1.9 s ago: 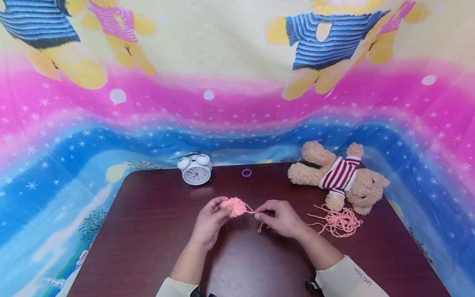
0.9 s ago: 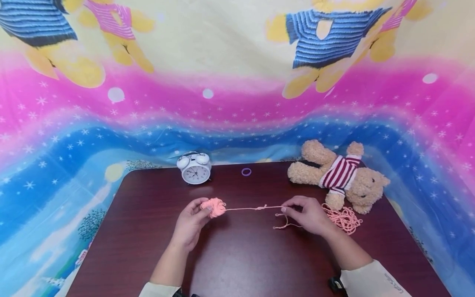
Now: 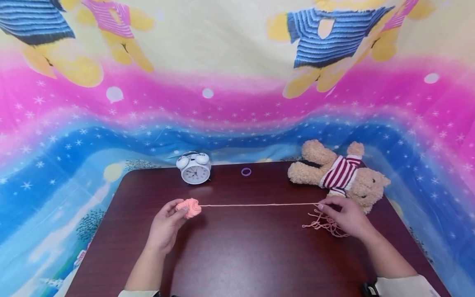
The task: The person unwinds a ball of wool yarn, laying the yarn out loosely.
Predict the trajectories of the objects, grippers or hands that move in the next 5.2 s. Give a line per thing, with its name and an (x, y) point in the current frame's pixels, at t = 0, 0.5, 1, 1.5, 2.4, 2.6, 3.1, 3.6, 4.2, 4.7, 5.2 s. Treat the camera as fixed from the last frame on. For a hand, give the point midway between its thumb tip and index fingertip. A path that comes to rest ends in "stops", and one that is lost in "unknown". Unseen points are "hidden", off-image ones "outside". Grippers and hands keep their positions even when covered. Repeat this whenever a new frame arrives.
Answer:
small ball of pink yarn: (191, 208) (183, 208) (173, 210) (152, 214) (163, 212) (167, 211) (180, 208) (192, 206) (210, 203) (228, 203) (238, 204)
left hand: (183, 204) (175, 205) (165, 205) (143, 210) (154, 208) (158, 207) (171, 204) (183, 202) (202, 199) (219, 199) (230, 200)
right hand: (316, 204) (338, 206) (363, 209) (370, 210) (347, 213) (344, 212) (328, 206) (307, 203) (279, 207) (254, 213) (240, 220)

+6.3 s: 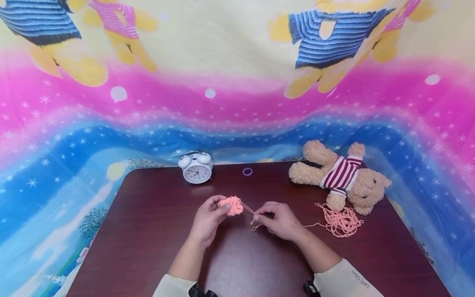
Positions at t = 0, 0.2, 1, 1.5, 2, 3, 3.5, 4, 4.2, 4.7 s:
small ball of pink yarn: (233, 205) (229, 206) (216, 208) (207, 209) (197, 209) (176, 212) (165, 214) (164, 215) (167, 214) (172, 213)
left hand: (224, 202) (221, 202) (208, 204) (199, 206) (189, 205) (168, 208) (157, 210) (155, 211) (159, 210) (164, 208)
right hand: (250, 217) (254, 214) (277, 206) (291, 204) (308, 203) (343, 205) (362, 208) (370, 207) (362, 209) (346, 209)

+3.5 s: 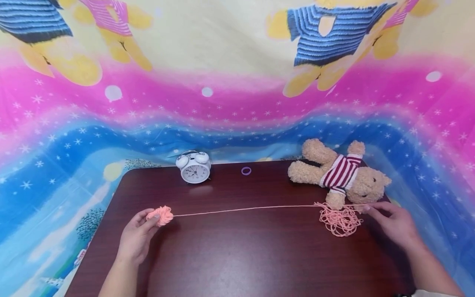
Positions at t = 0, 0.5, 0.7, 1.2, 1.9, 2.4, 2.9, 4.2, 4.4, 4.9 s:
small ball of pink yarn: (163, 215) (162, 216) (165, 215) (170, 214) (179, 211) (190, 208) (204, 206) (236, 205) (235, 205) (228, 208)
left hand: (155, 211) (153, 212) (156, 211) (161, 209) (171, 208) (181, 204) (196, 203) (228, 201) (227, 201) (220, 204)
right hand: (362, 207) (370, 206) (362, 208) (346, 209) (323, 202) (299, 200) (278, 202) (238, 216) (239, 216) (252, 212)

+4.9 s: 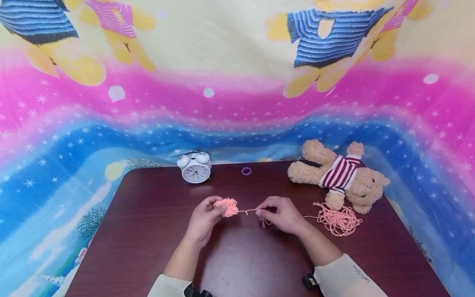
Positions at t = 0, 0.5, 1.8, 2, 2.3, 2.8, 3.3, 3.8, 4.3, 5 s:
small ball of pink yarn: (228, 207) (219, 208) (191, 208) (187, 209) (182, 209) (175, 210) (168, 211) (169, 211) (173, 210) (177, 210)
left hand: (221, 203) (211, 205) (184, 205) (180, 205) (175, 205) (168, 205) (161, 206) (161, 206) (165, 206) (169, 205)
right hand: (252, 211) (267, 208) (316, 203) (325, 203) (338, 204) (359, 208) (379, 209) (374, 210) (352, 212) (341, 207)

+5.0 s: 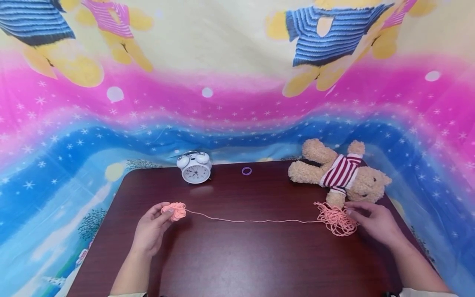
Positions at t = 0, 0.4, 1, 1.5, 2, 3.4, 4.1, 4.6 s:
small ball of pink yarn: (177, 211) (181, 211) (190, 208) (208, 205) (228, 202) (225, 216) (218, 218) (210, 218)
left hand: (169, 206) (173, 206) (184, 204) (201, 203) (221, 200) (220, 206) (211, 207) (204, 208)
right hand: (342, 207) (329, 203) (302, 200) (273, 203) (247, 208) (274, 195) (308, 190) (331, 191)

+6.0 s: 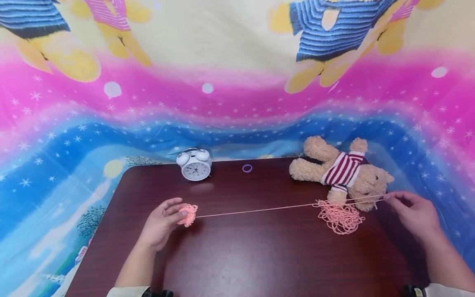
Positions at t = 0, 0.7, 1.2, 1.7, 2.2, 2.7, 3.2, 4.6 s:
small ball of pink yarn: (188, 214) (177, 210) (179, 209) (183, 208) (190, 206) (197, 205) (208, 205) (234, 209)
left hand: (180, 206) (170, 204) (174, 205) (177, 203) (183, 202) (191, 202) (201, 204) (226, 207)
right hand: (381, 198) (373, 211) (360, 213) (361, 208) (343, 200) (312, 199) (285, 200) (240, 209)

